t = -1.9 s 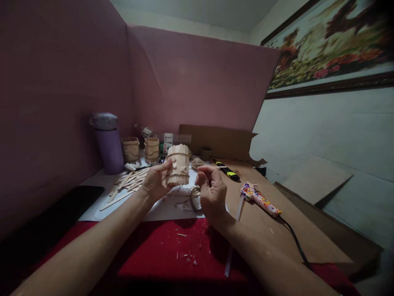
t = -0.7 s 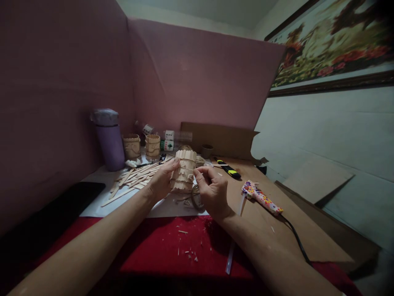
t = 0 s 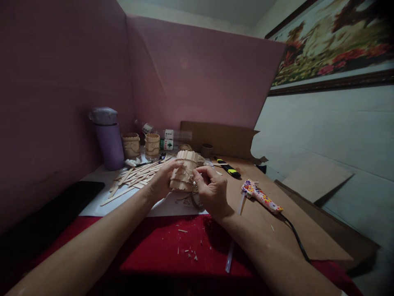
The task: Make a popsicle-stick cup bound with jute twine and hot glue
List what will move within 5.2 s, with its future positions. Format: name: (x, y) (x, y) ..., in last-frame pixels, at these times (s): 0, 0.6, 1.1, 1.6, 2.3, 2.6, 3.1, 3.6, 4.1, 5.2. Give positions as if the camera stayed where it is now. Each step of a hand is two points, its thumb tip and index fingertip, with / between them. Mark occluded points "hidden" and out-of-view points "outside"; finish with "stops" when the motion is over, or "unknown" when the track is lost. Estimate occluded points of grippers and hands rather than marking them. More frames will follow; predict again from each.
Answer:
left hand: (186, 163)/(190, 163) (185, 170)/(189, 160) (186, 171)/(191, 159) (183, 170)/(187, 159) (177, 165)/(183, 157) (179, 168)/(181, 158) (183, 172)/(186, 160) stops
right hand: (194, 172)/(193, 176) (194, 170)/(193, 174) (194, 172)/(193, 175) (192, 171)/(192, 172) (200, 169)/(196, 169) (201, 167)/(196, 168) (201, 167)/(193, 169) (203, 170)/(194, 169) (203, 168)/(197, 168) (193, 176)/(188, 175)

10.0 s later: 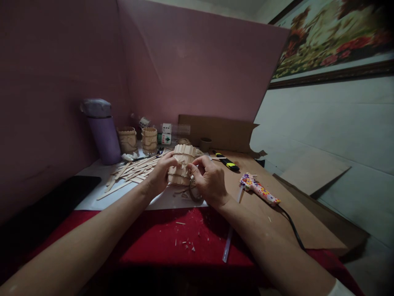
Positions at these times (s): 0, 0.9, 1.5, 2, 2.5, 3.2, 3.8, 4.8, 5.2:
left hand: (181, 166)/(185, 155) (186, 161)/(187, 154) (183, 168)/(187, 156) (185, 168)/(187, 157) (186, 166)/(188, 158) (189, 168)/(187, 156) (186, 167)/(184, 154) (185, 163)/(184, 154) (181, 158)/(179, 152)
right hand: (190, 164)/(192, 168) (191, 163)/(193, 168) (189, 166)/(190, 169) (191, 169)/(186, 168) (189, 168)/(183, 168) (190, 167)/(189, 169) (190, 165)/(189, 168) (192, 163)/(192, 166) (192, 162)/(193, 168)

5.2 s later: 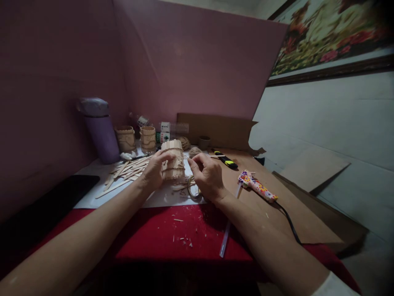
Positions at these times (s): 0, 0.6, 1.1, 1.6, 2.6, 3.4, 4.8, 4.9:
left hand: (178, 156)/(177, 150) (174, 153)/(168, 147) (174, 153)/(168, 146) (175, 154)/(169, 148) (181, 159)/(178, 150) stops
right hand: (189, 160)/(191, 166) (177, 167)/(182, 165) (185, 164)/(187, 171) (188, 160)/(190, 165) (191, 160)/(191, 164) (196, 163)/(189, 163) (189, 162)/(187, 167) (188, 163)/(187, 167)

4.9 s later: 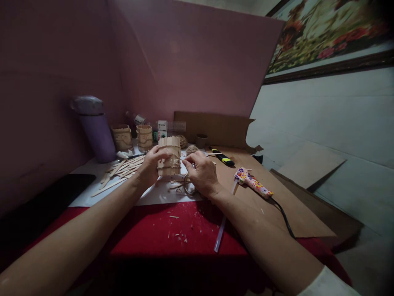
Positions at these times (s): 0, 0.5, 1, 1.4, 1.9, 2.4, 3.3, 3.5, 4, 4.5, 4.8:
left hand: (175, 155)/(173, 147) (174, 155)/(172, 148) (169, 153)/(176, 149) (164, 150)/(176, 147) (163, 151)/(176, 146) (162, 151)/(174, 147) (165, 154)/(175, 148) (169, 155)/(176, 148) (177, 159)/(177, 150) (177, 158)/(175, 150) (171, 154)/(174, 147)

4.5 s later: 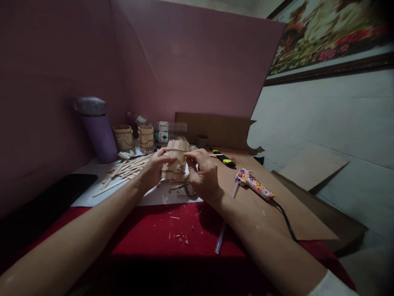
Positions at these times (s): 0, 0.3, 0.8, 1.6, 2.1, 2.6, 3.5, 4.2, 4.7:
twine-bound popsicle-stick cup: (175, 161) (172, 158) (171, 155) (173, 153) (174, 153) stops
left hand: (179, 158)/(176, 150) (173, 154)/(176, 147) (165, 150)/(180, 147) (168, 151)/(174, 144) (168, 151)/(175, 147) (171, 153)/(181, 151) (170, 154)/(178, 152) (173, 154)/(177, 150) (179, 163)/(172, 148)
right hand: (189, 159)/(182, 158) (191, 159)/(185, 157) (187, 159)/(183, 161) (187, 161)/(183, 164) (189, 159)/(184, 160) (190, 158)/(186, 156) (188, 160)/(184, 157) (190, 158)/(186, 160) (189, 165)/(185, 166)

